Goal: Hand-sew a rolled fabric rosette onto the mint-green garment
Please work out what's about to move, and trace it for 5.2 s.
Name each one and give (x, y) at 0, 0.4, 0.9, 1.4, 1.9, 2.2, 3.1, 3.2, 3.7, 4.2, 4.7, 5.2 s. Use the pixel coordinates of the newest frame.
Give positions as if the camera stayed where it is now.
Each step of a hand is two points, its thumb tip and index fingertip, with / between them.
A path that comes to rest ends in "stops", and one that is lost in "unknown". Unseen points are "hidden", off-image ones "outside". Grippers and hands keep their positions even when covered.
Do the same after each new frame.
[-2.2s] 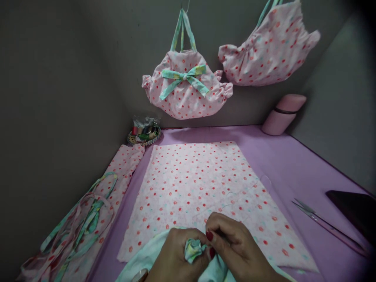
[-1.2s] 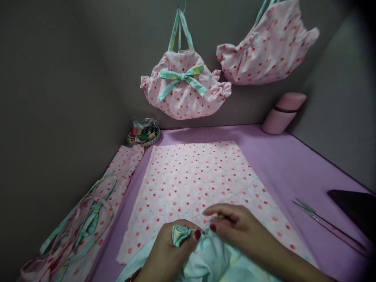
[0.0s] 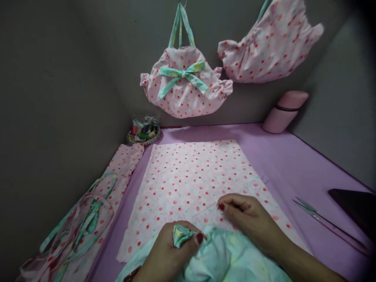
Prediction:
mint-green garment with rolled rosette: (216, 257) (215, 257) (206, 253) (196, 252) (195, 251) (195, 251) (194, 250) (194, 250) (198, 254) (197, 252) (198, 255) (199, 260)
sewing needle with thread: (217, 204) (230, 191) (218, 226) (203, 232) (206, 227) (201, 230) (199, 228) (199, 228) (198, 230) (199, 229) (201, 235) (204, 242)
left hand: (205, 235)/(203, 242) (203, 233)/(202, 240) (197, 224)/(194, 235) (196, 223)/(192, 232) (191, 219)/(187, 231) (192, 222)/(189, 233) (189, 219)/(186, 229) (189, 219)/(186, 229) (195, 230)/(195, 242) (194, 224)/(191, 235) (197, 229)/(195, 239) (202, 237)/(199, 246)
right hand: (221, 204)/(220, 210) (232, 196)/(229, 196) (224, 228)/(226, 240) (203, 237)/(206, 252) (206, 230)/(209, 248) (203, 236)/(200, 250) (206, 234)/(196, 241) (206, 234)/(196, 240) (204, 236)/(192, 239) (203, 236)/(194, 239) (207, 239)/(199, 250) (208, 245)/(207, 263)

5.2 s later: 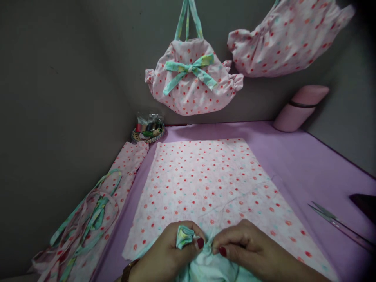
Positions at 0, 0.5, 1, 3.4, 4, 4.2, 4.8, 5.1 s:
mint-green garment with rolled rosette: (206, 264) (207, 267) (205, 260) (226, 260) (214, 258) (215, 258) (225, 254) (213, 257)
sewing needle with thread: (211, 245) (211, 251) (212, 236) hidden (214, 237) (214, 243) (285, 172) (212, 236)
left hand: (209, 241)/(205, 250) (213, 246)/(207, 258) (206, 235)/(202, 240) (210, 240)/(205, 244) (210, 241)/(206, 246) stops
right hand: (215, 249)/(214, 268) (212, 255)/outside (214, 237)/(215, 251) unknown

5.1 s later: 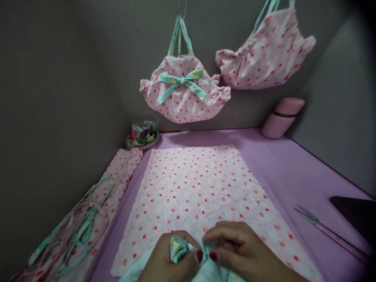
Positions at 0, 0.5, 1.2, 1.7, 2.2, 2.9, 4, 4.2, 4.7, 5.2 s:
mint-green garment with rolled rosette: (206, 267) (217, 264) (202, 259) (194, 261) (193, 261) (192, 260) (197, 267) (197, 267) (195, 264) (197, 267)
sewing needle with thread: (205, 244) (241, 194) (222, 230) (201, 235) (201, 238) (197, 239) (197, 240) (197, 239) (197, 240) (199, 246)
left hand: (201, 252)/(198, 258) (200, 252)/(198, 260) (190, 228)/(185, 241) (192, 231)/(187, 245) (188, 235)/(189, 246) (189, 233)/(187, 245) (192, 252)/(194, 259) (194, 250)/(197, 255) (191, 235)/(190, 248) (194, 242)/(194, 248)
right hand: (210, 249)/(203, 247) (240, 194)/(241, 199) (224, 231)/(231, 242) (201, 240)/(202, 258) (202, 242)/(203, 261) (202, 243)/(194, 256) (200, 244)/(210, 269) (200, 243)/(205, 266) (201, 244)/(195, 259) (204, 249)/(201, 267)

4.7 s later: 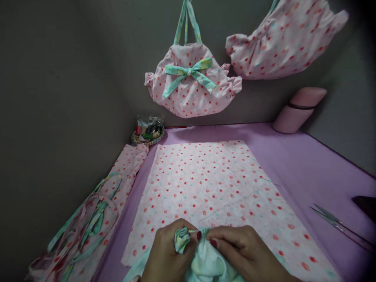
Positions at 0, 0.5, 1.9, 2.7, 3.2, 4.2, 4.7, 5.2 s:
mint-green garment with rolled rosette: (204, 259) (205, 262) (203, 261) (204, 263) (205, 260) (207, 269) (220, 266) (224, 262)
sewing needle with thread: (206, 236) (207, 241) (208, 238) (206, 239) (214, 236) (204, 240) (264, 220) (259, 184)
left hand: (199, 231)/(198, 243) (202, 238)/(202, 244) (201, 236)/(198, 240) (206, 236)/(200, 241) (205, 236)/(200, 241) (211, 239)/(203, 245) (208, 238)/(207, 246) (208, 234)/(206, 243)
right hand: (210, 239)/(203, 254) (212, 245)/(209, 262) (211, 242)/(221, 267) (208, 242)/(210, 262) (214, 239)/(216, 254) (212, 243)/(208, 251) (268, 200)/(250, 207) (249, 198)/(246, 197)

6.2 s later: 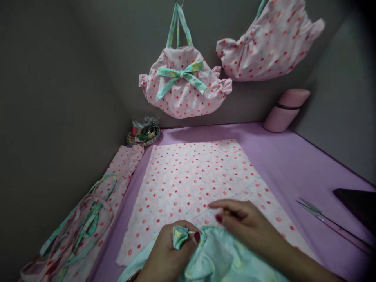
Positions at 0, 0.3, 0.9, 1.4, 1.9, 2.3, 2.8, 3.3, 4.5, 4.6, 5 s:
mint-green garment with rolled rosette: (213, 256) (212, 256) (207, 255) (204, 252) (196, 252) stops
sewing needle with thread: (216, 212) (213, 212) (212, 229) (219, 213) (204, 232) (202, 235) (202, 233) (203, 233) (198, 232) stops
left hand: (203, 233)/(201, 241) (202, 233)/(201, 241) (198, 229)/(196, 239) (189, 222)/(186, 235) (193, 227)/(191, 238) (192, 226)/(189, 237) (190, 226)/(187, 236) (191, 226)/(189, 237) (189, 227)/(189, 237) (189, 227)/(189, 238) (189, 235)/(192, 242)
right hand: (218, 215)/(213, 207) (216, 212)/(216, 222) (217, 230)/(216, 235) (221, 218)/(220, 221) (208, 235)/(209, 251) (205, 237)/(204, 255) (206, 237)/(204, 251) (206, 235)/(206, 251) (206, 239)/(203, 259) (205, 239)/(203, 259) (205, 240)/(207, 262)

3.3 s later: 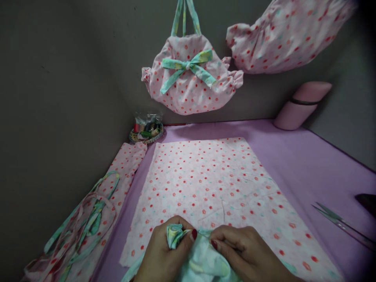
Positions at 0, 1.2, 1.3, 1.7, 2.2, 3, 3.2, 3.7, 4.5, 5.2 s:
mint-green garment with rolled rosette: (201, 258) (201, 258) (201, 258) (203, 260) (203, 264) (206, 265) (206, 265) (208, 268) (204, 260) (206, 264)
left hand: (197, 230)/(194, 242) (195, 231)/(194, 242) (195, 231)/(195, 242) (195, 240)/(198, 246) (201, 250)/(202, 252) (203, 251)/(204, 253) (202, 252)/(202, 254) (204, 254)/(205, 258) (197, 231)/(197, 241) (201, 238)/(197, 246)
right hand: (213, 240)/(213, 257) (213, 244)/(210, 265) (212, 245)/(210, 266) (212, 245)/(214, 269) (211, 245)/(218, 269) (211, 243)/(213, 267) (210, 241)/(206, 261) (209, 240)/(207, 261) (212, 242)/(206, 260) (216, 246)/(210, 263)

